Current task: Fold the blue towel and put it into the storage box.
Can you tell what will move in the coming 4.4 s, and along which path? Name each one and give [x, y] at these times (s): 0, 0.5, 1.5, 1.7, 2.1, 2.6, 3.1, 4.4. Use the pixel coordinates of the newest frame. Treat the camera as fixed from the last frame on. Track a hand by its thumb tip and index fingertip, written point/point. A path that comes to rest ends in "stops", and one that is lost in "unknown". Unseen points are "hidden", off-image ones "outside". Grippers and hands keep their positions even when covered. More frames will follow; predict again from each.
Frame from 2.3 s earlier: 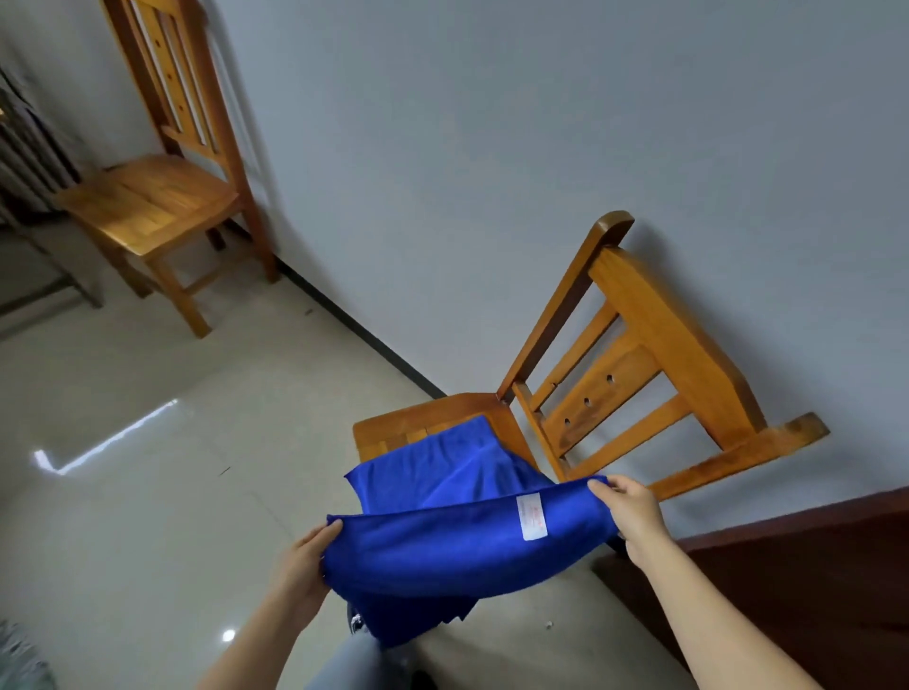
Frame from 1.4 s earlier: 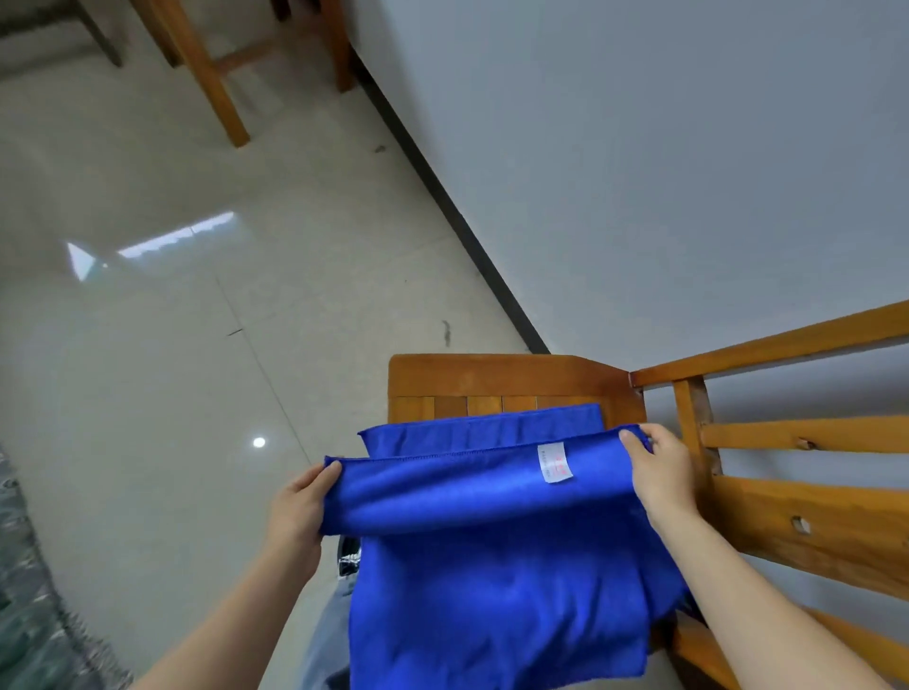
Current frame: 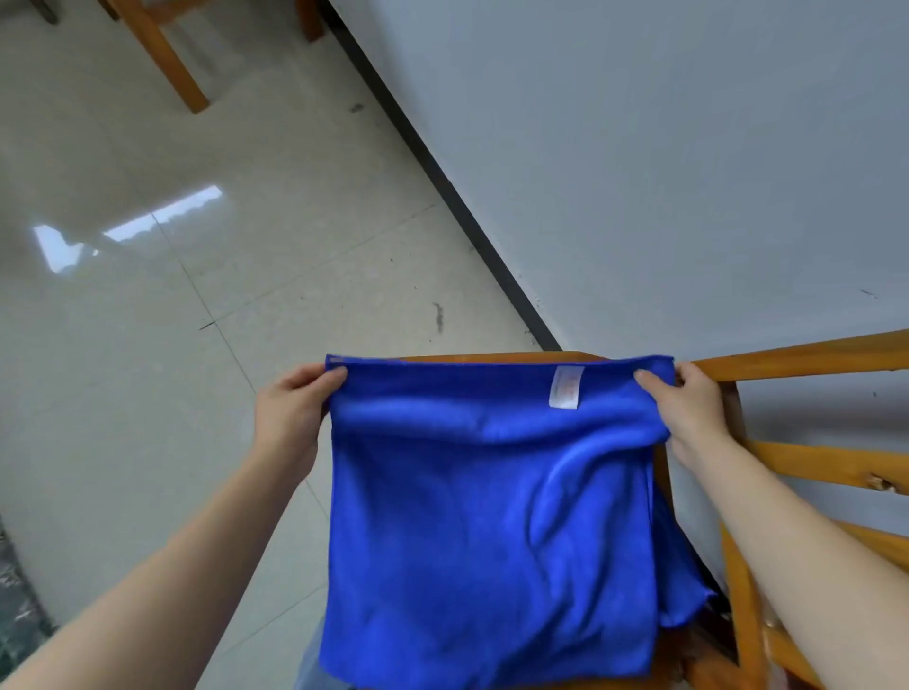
blue towel: [493, 515] [497, 501] [503, 536] [508, 549] [510, 554] [516, 575] [507, 595] [518, 513]
left hand: [342, 371]/[349, 365] [342, 609]/[340, 595] [289, 689]/[299, 687] outside/[295, 664] outside/[278, 668] outside/[276, 681] outside [324, 471]/[338, 470]
right hand: [636, 369]/[647, 375] [645, 583]/[666, 554] outside outside outside outside outside [720, 513]/[710, 501]

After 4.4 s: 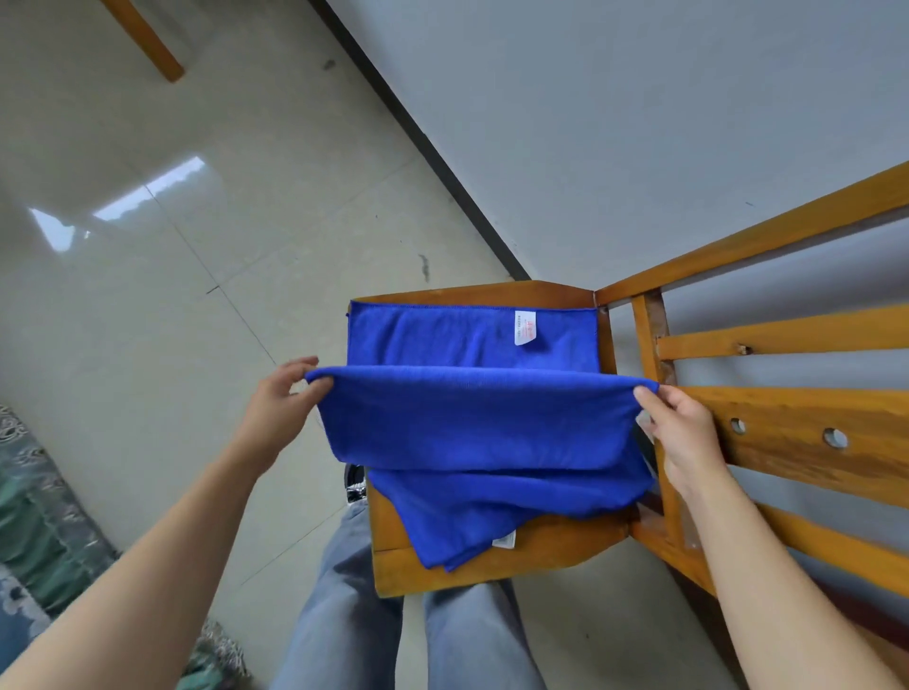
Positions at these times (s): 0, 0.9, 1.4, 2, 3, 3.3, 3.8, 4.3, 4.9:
blue towel: [480, 398] [475, 371] [473, 375] [416, 344] [414, 360] [411, 357] [420, 355] [456, 332] hidden
left hand: [326, 377]/[336, 376] [399, 400]/[386, 360] [406, 450]/[402, 396] [410, 432]/[417, 402] [382, 447]/[375, 388] [371, 452]/[387, 392] [362, 435]/[385, 394] [360, 377]/[385, 344] unknown
right hand: [636, 386]/[633, 382] [553, 379]/[571, 350] [575, 404]/[606, 405] [421, 380]/[428, 372] [450, 489]/[440, 434] [454, 449]/[429, 406] [473, 412]/[454, 395] [552, 368]/[512, 339] unknown

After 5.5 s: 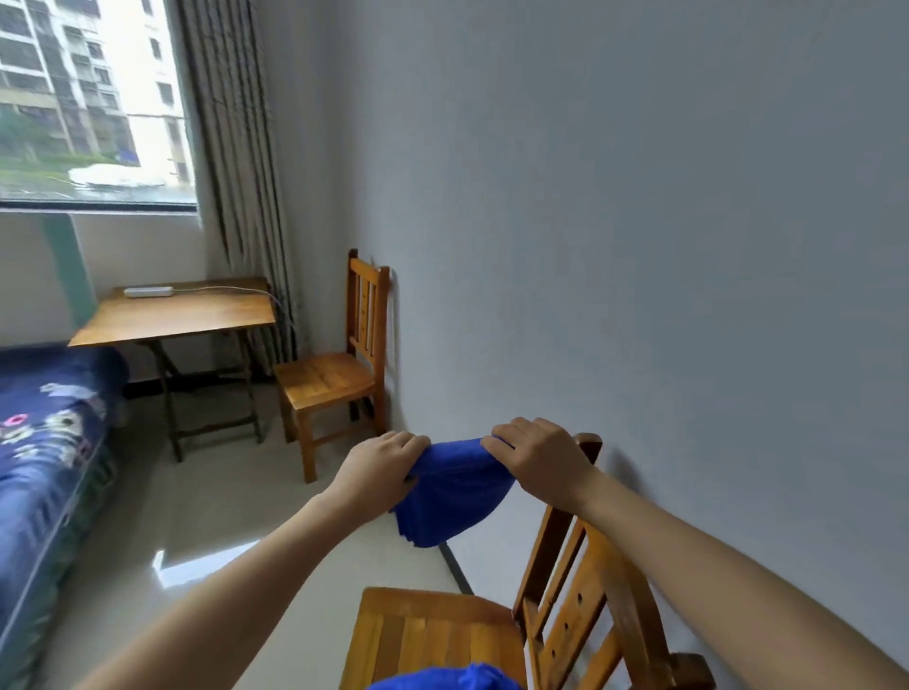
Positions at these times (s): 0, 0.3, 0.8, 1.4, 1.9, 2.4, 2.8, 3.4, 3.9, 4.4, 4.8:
blue towel: [454, 487] [327, 528] outside outside outside outside outside outside outside outside outside
left hand: [422, 460]/[435, 439] [268, 549]/[285, 513] outside outside outside outside outside outside outside outside outside
right hand: [506, 450]/[496, 443] [380, 475]/[367, 471] outside outside outside outside outside [28, 337]/[25, 346] outside outside outside

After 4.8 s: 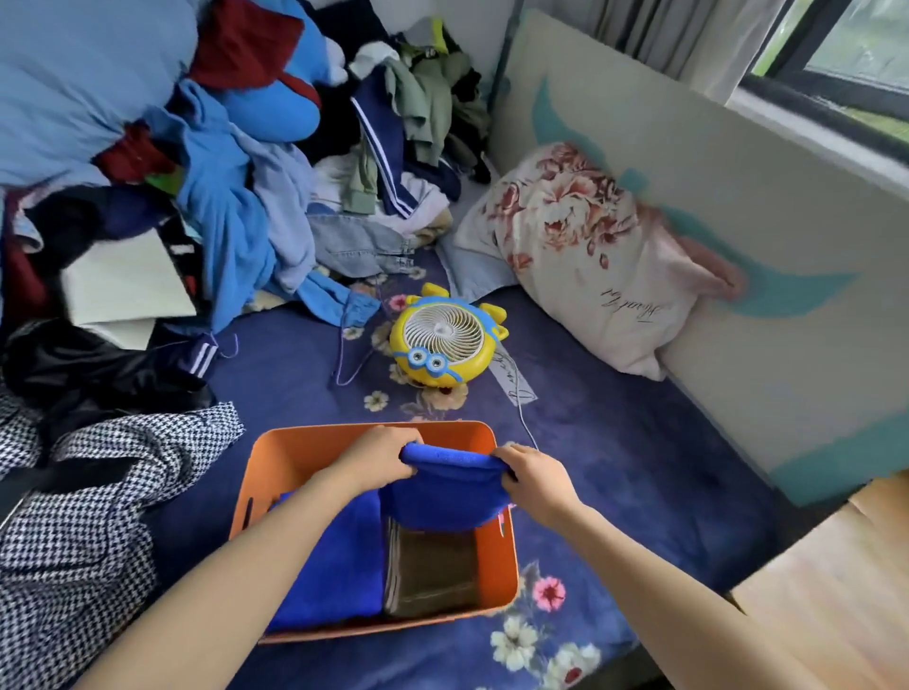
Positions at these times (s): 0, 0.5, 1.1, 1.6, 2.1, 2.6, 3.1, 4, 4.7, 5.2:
blue towel: [447, 487] [434, 475] [434, 533] [441, 530] [441, 530] [441, 530] [441, 530] hidden hidden hidden
left hand: [410, 465]/[419, 459] [392, 557]/[398, 514] [403, 588]/[407, 580] [377, 513]/[375, 506] [459, 396]/[458, 385] [367, 360]/[360, 358] outside unknown
right hand: [510, 463]/[487, 444] [480, 516]/[475, 502] [473, 582]/[462, 571] [502, 501]/[496, 497] [647, 433]/[631, 401] [570, 342]/[549, 313] [311, 621]/[254, 618] unknown

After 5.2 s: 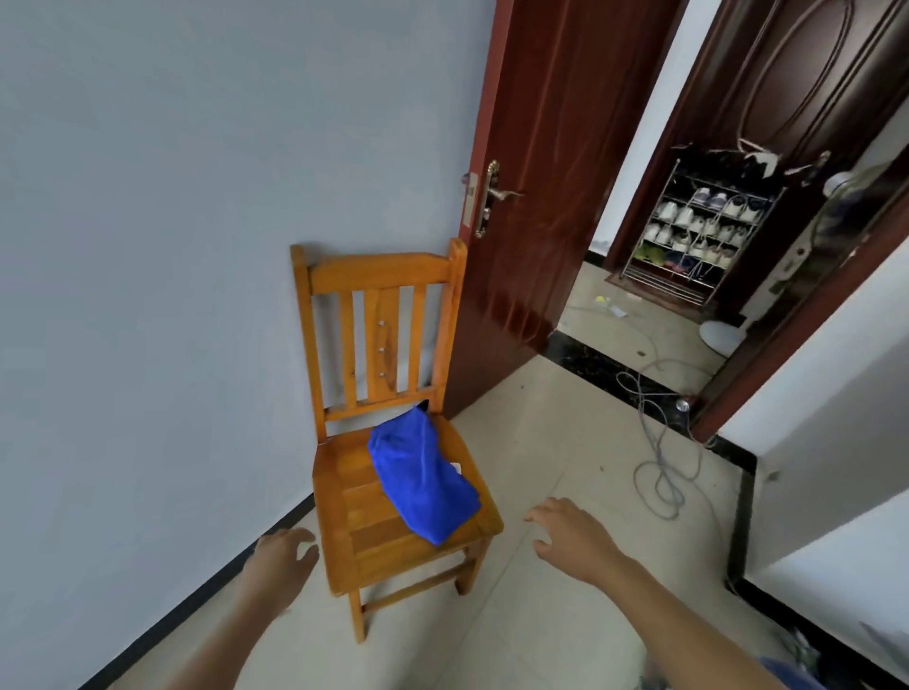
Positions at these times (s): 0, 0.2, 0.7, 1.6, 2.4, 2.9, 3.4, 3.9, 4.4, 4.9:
blue towel: [422, 475] [422, 475] [422, 475] [422, 475] [418, 465] [433, 403] [467, 324] [412, 309] [346, 352] [250, 357]
left hand: [313, 540]/[315, 535] [360, 474]/[361, 472] [401, 445]/[397, 443] [426, 475]/[420, 479] [448, 500]/[421, 496] [459, 440]/[441, 435] [444, 320]/[443, 301] [403, 278]/[375, 272] [268, 340]/[272, 343] [106, 287]/[108, 282]
right hand: [533, 528]/[526, 510] [538, 463]/[530, 444] [549, 405]/[538, 395] [502, 423]/[495, 426] [450, 478]/[458, 472] [438, 416]/[451, 402] [455, 270]/[458, 264] [394, 205]/[409, 197] [305, 202]/[312, 199] [184, 136]/[189, 136]

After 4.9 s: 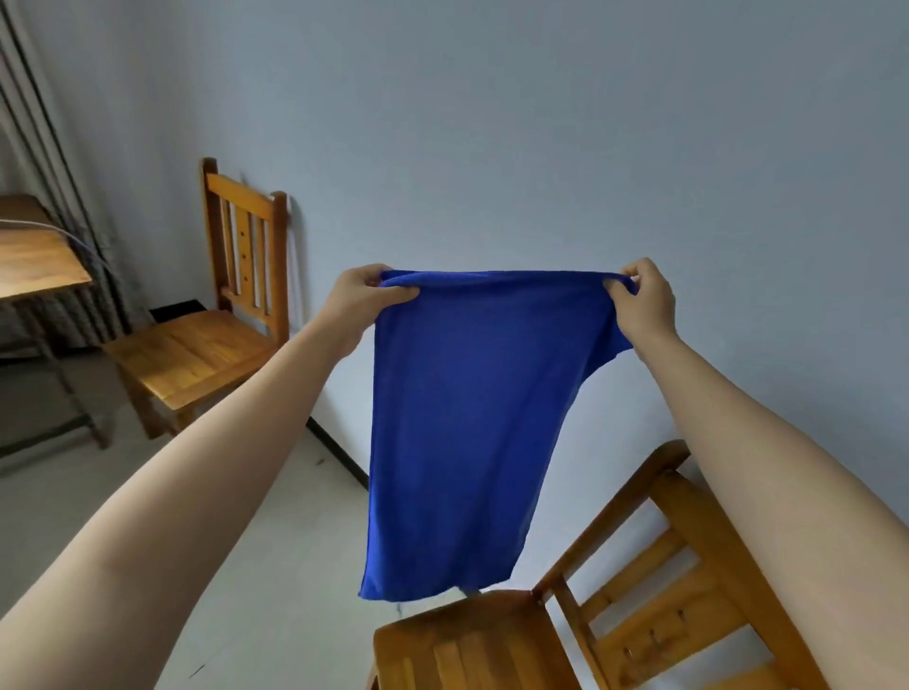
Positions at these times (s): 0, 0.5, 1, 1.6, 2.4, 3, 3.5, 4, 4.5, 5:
blue towel: [469, 420] [541, 471] outside outside outside outside outside outside outside outside
left hand: [416, 291]/[413, 288] [464, 436]/[457, 421] outside outside outside outside outside outside [368, 687]/[372, 683] [369, 687]/[369, 686]
right hand: [613, 278]/[617, 280] [679, 396]/[686, 403] outside outside outside outside outside [602, 658]/[602, 656] [545, 608]/[544, 609] [530, 614]/[532, 618]

